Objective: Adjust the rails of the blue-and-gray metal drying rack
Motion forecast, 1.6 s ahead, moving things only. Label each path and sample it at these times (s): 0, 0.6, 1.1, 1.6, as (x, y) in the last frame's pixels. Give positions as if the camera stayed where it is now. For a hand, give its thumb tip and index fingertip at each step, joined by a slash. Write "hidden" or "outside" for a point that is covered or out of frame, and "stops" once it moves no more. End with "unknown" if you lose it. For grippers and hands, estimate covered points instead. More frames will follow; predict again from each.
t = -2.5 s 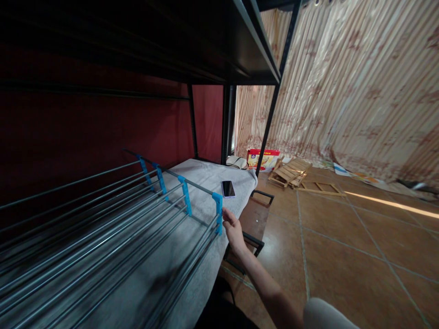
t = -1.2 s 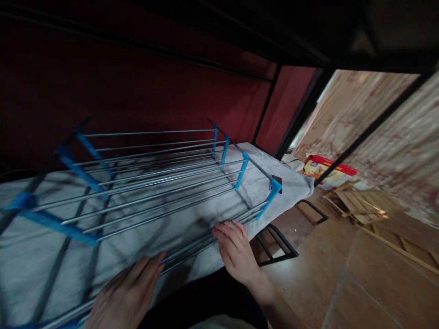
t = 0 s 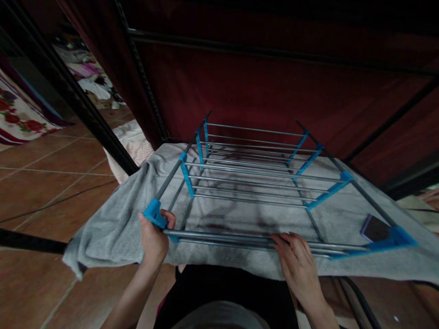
left hand: (142, 214)/(170, 223) (138, 211)/(170, 219) (131, 210)/(167, 210) (131, 209)/(167, 209)
right hand: (281, 251)/(271, 237) (250, 245)/(231, 232) stops

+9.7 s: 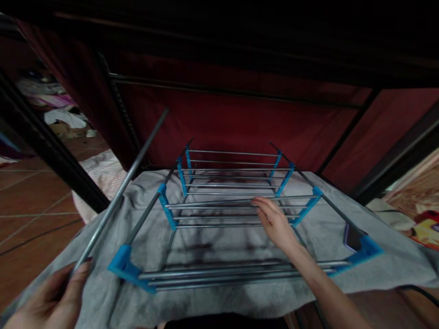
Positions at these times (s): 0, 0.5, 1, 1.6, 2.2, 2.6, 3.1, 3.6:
loose gray metal rod: hidden (150, 227) hidden hidden hidden hidden (151, 259) (151, 259)
right hand: (260, 211)/(251, 203) (220, 207)/(212, 202) (220, 202)/(212, 197) (218, 201)/(211, 196) (216, 201)/(215, 195) (217, 200)/(218, 199) (269, 201)/(264, 190) outside/(348, 323)

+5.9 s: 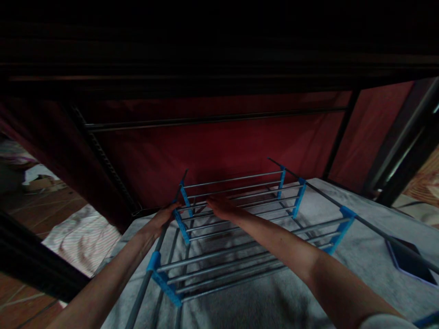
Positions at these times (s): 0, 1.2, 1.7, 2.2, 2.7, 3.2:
blue-and-gray metal drying rack: (247, 239) (238, 242) (239, 240) (245, 241) (253, 255) (261, 259)
right hand: (208, 207)/(207, 208) (208, 206)/(208, 208) (209, 206)/(210, 204) (215, 207)/(210, 197) outside/(269, 315) outside

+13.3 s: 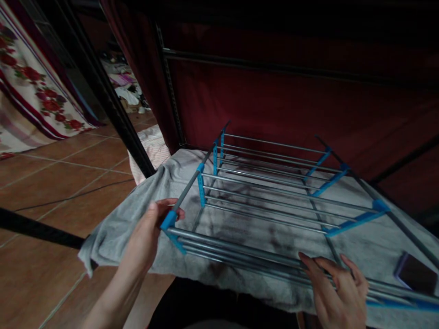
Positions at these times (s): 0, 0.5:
left hand: (154, 203)/(173, 201) (167, 202)/(187, 203)

